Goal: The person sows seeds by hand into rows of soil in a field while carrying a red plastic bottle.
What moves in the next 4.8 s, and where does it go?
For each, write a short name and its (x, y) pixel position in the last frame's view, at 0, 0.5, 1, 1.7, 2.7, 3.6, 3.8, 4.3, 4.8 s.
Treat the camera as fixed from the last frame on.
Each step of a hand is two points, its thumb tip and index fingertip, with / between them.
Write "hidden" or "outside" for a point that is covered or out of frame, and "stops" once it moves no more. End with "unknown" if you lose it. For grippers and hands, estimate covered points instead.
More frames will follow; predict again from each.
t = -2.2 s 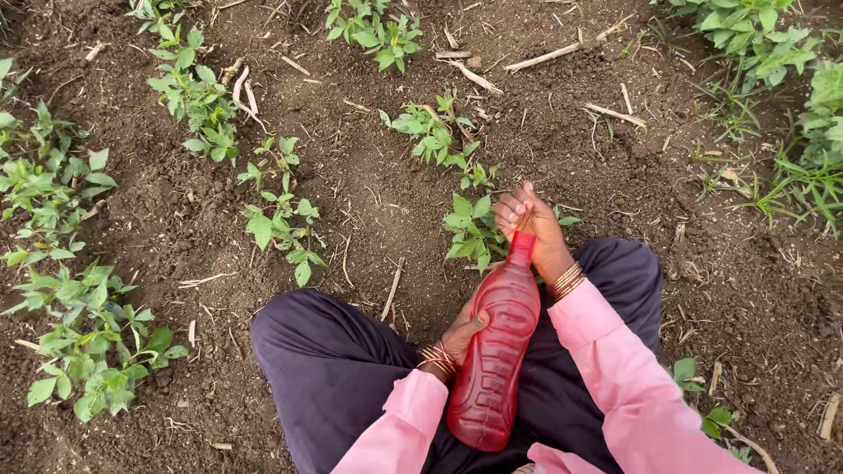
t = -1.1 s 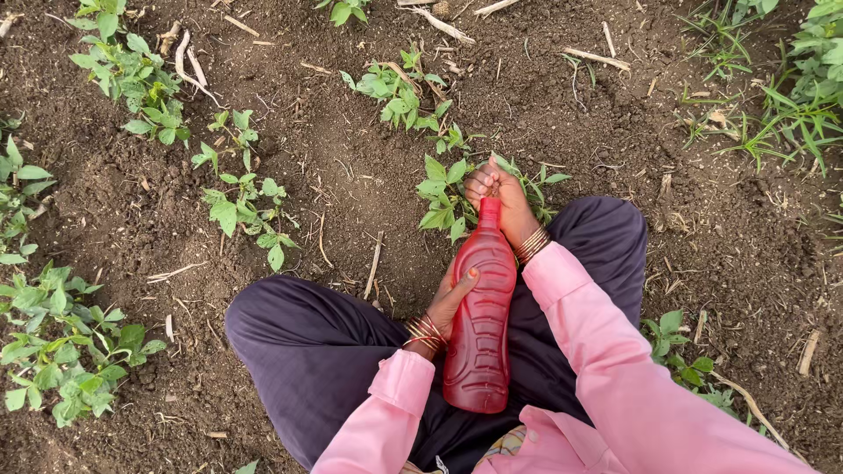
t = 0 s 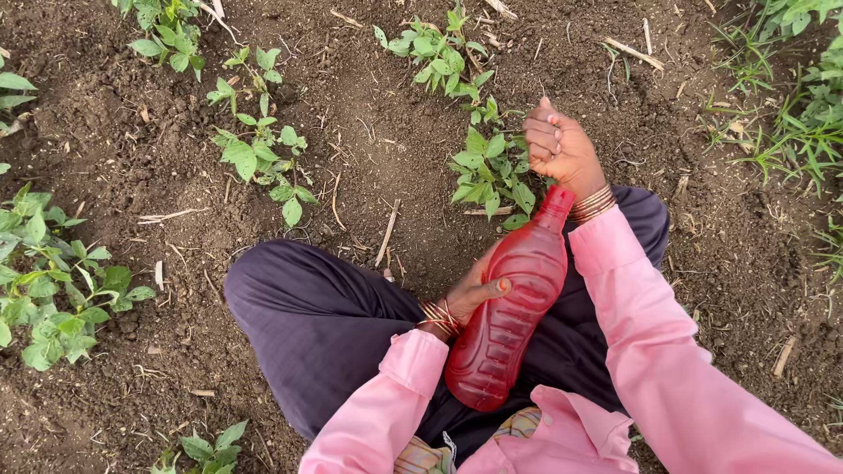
red plastic bottle: (511, 303) (514, 303) (511, 303) (504, 296) (491, 292) (504, 287) stops
left hand: (508, 283)/(521, 235) (511, 289)/(525, 231) (506, 290)/(521, 226) (498, 282)/(511, 221) (479, 278)/(493, 225) (507, 255)/(502, 221) (507, 253)/(500, 224) (509, 255)/(500, 224) (515, 253)/(503, 223)
right hand: (544, 99)/(555, 120) (514, 110)/(527, 136) (512, 40)/(519, 66) (539, 80)/(534, 102) (540, 104)/(530, 104) (531, 125)/(537, 152) (526, 129)/(533, 156) (522, 134)/(529, 157) (522, 136)/(531, 157)

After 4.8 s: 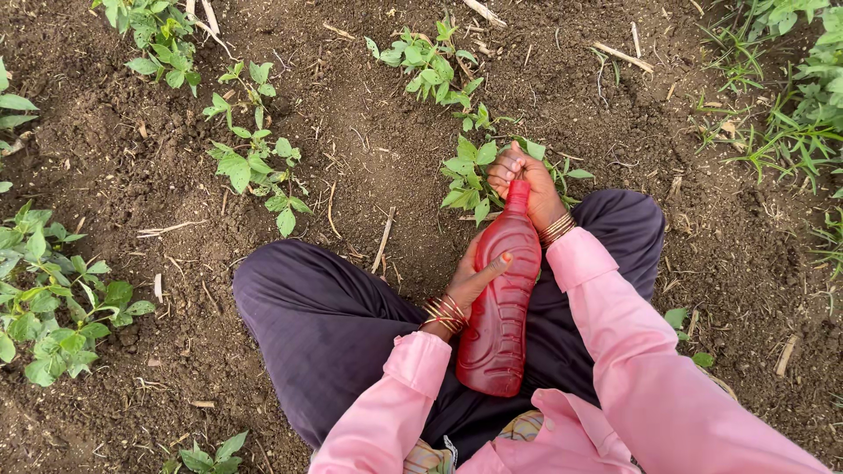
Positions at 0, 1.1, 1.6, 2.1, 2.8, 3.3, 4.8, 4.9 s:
red plastic bottle: (499, 292) (504, 293) (506, 300) (500, 292) (510, 289) (508, 291) (495, 299) (492, 310)
left hand: (509, 257)/(497, 228) (506, 272)/(500, 222) (507, 283)/(508, 223) (498, 276)/(496, 218) (519, 258)/(507, 221) (518, 255)/(503, 223) (489, 284)/(489, 222) (485, 301)/(489, 228)
right hand: (514, 141)/(523, 162) (567, 96)/(581, 124) (515, 69)/(514, 90) unknown

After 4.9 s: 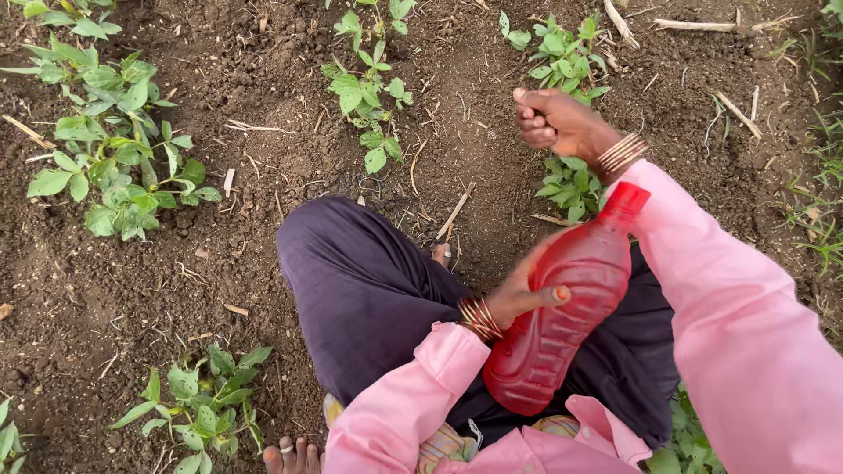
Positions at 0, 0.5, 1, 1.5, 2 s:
red plastic bottle: (561, 305) (549, 319) (534, 298) (535, 291) (555, 313)
left hand: (566, 293)/(576, 228) (532, 345)/(578, 263) (520, 313)/(558, 236) (524, 290)/(546, 221) (569, 321)/(504, 216)
right hand: (515, 91)/(530, 114) (399, 52)/(401, 68) outside (512, 94)/(490, 110) (646, 157)/(630, 215)

